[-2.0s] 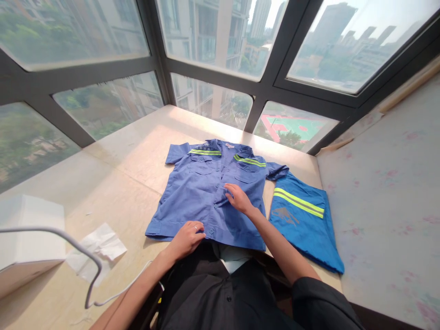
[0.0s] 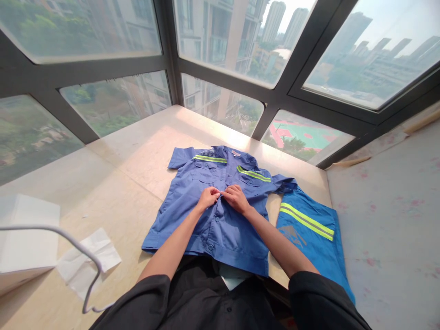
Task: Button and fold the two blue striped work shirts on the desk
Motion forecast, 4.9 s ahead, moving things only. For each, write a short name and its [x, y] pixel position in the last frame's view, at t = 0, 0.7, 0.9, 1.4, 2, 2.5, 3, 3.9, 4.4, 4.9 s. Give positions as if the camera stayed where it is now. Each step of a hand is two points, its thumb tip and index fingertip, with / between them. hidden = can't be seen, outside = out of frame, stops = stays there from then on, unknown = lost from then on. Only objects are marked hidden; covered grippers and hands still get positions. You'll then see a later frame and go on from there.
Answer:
left hand: [220, 194]/[219, 194] [223, 199]/[218, 192] [219, 200]/[220, 193] [218, 199]/[219, 194] [217, 199]/[219, 195] [217, 196]/[217, 192] [216, 203]/[220, 197] [225, 209]/[221, 194] [225, 210]/[219, 194] [224, 202]/[220, 196]
right hand: [223, 195]/[218, 194] [223, 196]/[219, 195] [223, 197]/[219, 196] [224, 196]/[219, 196] [223, 194]/[219, 196] [221, 199]/[221, 196] [222, 199]/[222, 196] [235, 215]/[238, 201] [243, 201]/[247, 191] [245, 196]/[248, 193]

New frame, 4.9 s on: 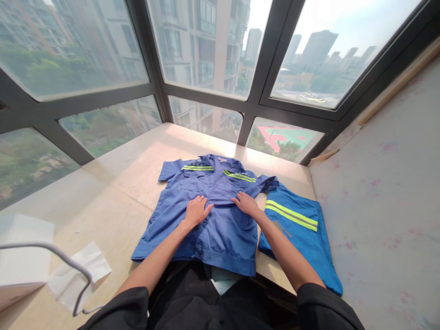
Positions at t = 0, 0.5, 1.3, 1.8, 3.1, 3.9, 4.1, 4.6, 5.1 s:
purple-blue short-sleeved work shirt with yellow chest stripes: [207, 208] [211, 205] [211, 197] [212, 200] [205, 198] stops
left hand: [212, 205]/[208, 200] [207, 169]/[206, 164] [204, 151]/[204, 150] [199, 162]/[198, 158] [227, 184]/[228, 176] [229, 190]/[228, 180] stops
right hand: [232, 198]/[235, 196] [239, 174]/[239, 169] [235, 157]/[233, 156] [243, 171]/[245, 167] [272, 165]/[272, 164] [255, 175]/[255, 173] [261, 176]/[264, 176] [270, 178]/[270, 177] unknown

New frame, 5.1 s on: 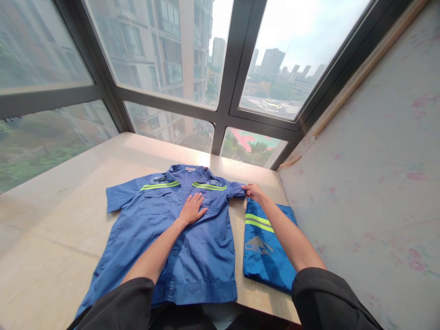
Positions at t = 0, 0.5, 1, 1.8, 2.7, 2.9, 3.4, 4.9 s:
left hand: [206, 209]/[205, 198] [206, 210]/[205, 198] [206, 210]/[204, 198] [206, 216]/[205, 199] [225, 245]/[228, 245] [225, 252]/[229, 250] [236, 259]/[235, 251] [174, 204]/[177, 198]

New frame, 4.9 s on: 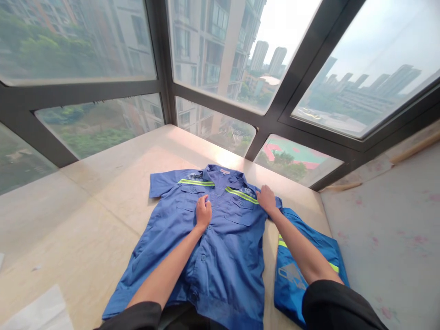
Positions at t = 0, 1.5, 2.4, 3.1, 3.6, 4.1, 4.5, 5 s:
left hand: [207, 201]/[210, 196] [216, 204]/[217, 203] [218, 203]/[216, 202] [218, 203]/[216, 202] [217, 202]/[217, 203] [215, 209]/[218, 204] stops
right hand: [258, 192]/[261, 187] [224, 207]/[220, 206] stops

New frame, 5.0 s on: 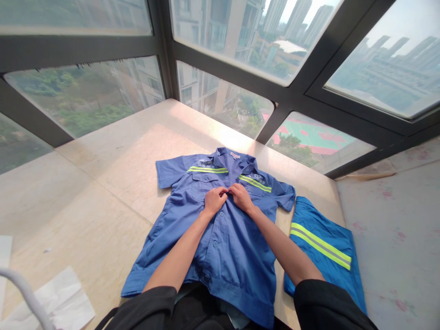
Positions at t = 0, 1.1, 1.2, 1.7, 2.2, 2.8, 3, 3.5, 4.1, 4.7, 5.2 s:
purple-blue short-sleeved work shirt with yellow chest stripes: [220, 215] [218, 213] [218, 213] [218, 212] [217, 212] [220, 213] [220, 214] [221, 216] [220, 221] [217, 221] [217, 227]
left hand: [224, 195]/[229, 191] [225, 191]/[226, 189] [224, 191]/[226, 189] [223, 190]/[224, 187] [224, 193]/[226, 192] [215, 205]/[211, 188] [209, 206]/[208, 188] [208, 212]/[204, 194] [199, 216]/[197, 197] [201, 217]/[196, 197] [206, 217]/[198, 207]
right hand: [231, 191]/[226, 193] [228, 196]/[228, 196] [228, 195]/[228, 195] [226, 193]/[226, 193] [228, 196]/[229, 188] [241, 206]/[245, 193] [243, 208]/[246, 195] [228, 231]/[232, 212] [235, 242]/[237, 224] unknown

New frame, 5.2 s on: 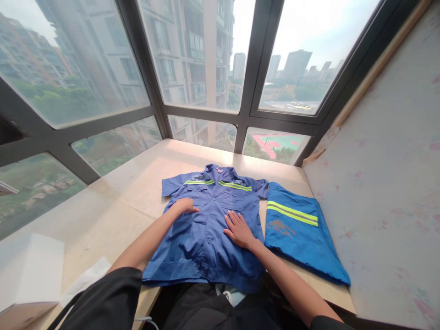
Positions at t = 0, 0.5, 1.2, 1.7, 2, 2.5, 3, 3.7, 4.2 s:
purple-blue short-sleeved work shirt with yellow chest stripes: [210, 218] [211, 217] [214, 210] stops
left hand: [200, 211]/[194, 207] [211, 187]/[214, 182] [217, 184]/[217, 184] [213, 181]/[212, 176] [203, 182]/[204, 176] [210, 177]/[213, 179] [211, 175]/[216, 178] [214, 183]/[215, 184] [215, 184]/[216, 184]
right hand: [224, 231]/[224, 217] [228, 202]/[226, 189] [222, 183]/[219, 185] [224, 187]/[217, 182] [224, 186]/[219, 181] [225, 187]/[219, 182] [221, 188]/[214, 189] [223, 183]/[219, 183] [219, 184]/[217, 185]

